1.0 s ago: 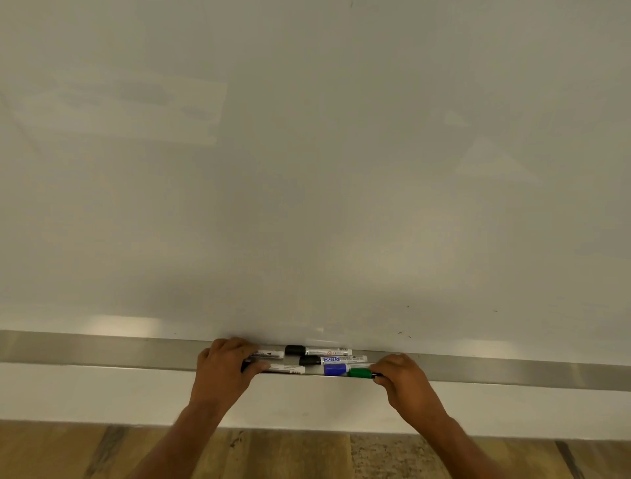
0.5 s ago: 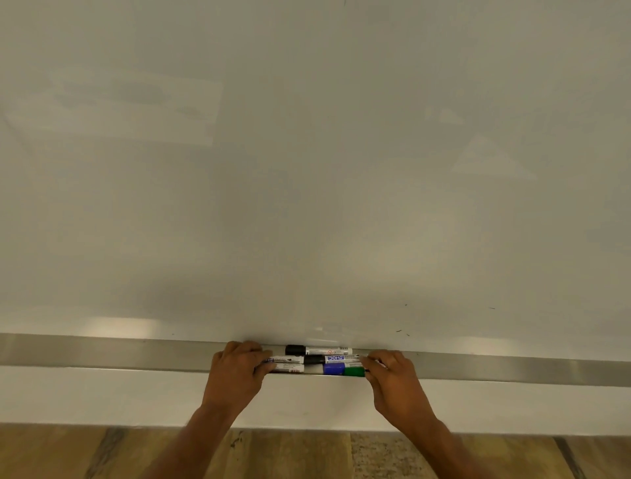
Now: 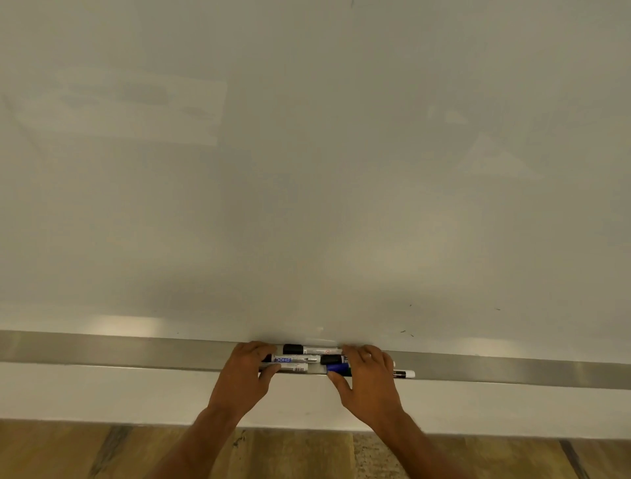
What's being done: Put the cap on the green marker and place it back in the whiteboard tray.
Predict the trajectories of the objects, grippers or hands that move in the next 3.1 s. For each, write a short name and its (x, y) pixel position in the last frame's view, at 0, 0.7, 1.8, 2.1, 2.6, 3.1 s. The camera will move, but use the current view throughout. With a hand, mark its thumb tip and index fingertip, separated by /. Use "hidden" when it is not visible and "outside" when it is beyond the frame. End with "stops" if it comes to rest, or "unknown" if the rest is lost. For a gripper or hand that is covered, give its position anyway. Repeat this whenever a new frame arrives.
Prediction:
black-capped marker with blue lettering: (289, 359) (296, 358) (300, 359) (303, 361) stops
white marker with black cap: (281, 367) (294, 367) (300, 368) (301, 369) stops
black-capped marker with blue lettering: (345, 359) (364, 357) (385, 355) (380, 354) (372, 354) (370, 353)
blue-capped marker: (348, 369) (362, 366) (382, 364) (370, 364) stops
green-capped marker: (396, 373) (380, 373) (382, 373) (382, 373) (375, 373) (371, 372)
left hand: (276, 366)/(274, 349) (280, 367)/(267, 338) (297, 383)/(282, 356) (303, 387)/(287, 350) (310, 391)/(288, 346) (298, 382)/(274, 343)
right hand: (330, 372)/(341, 348) (373, 373)/(395, 358) (373, 390)/(392, 356) (355, 400)/(375, 359) (364, 378)/(399, 348) (365, 373)/(402, 349)

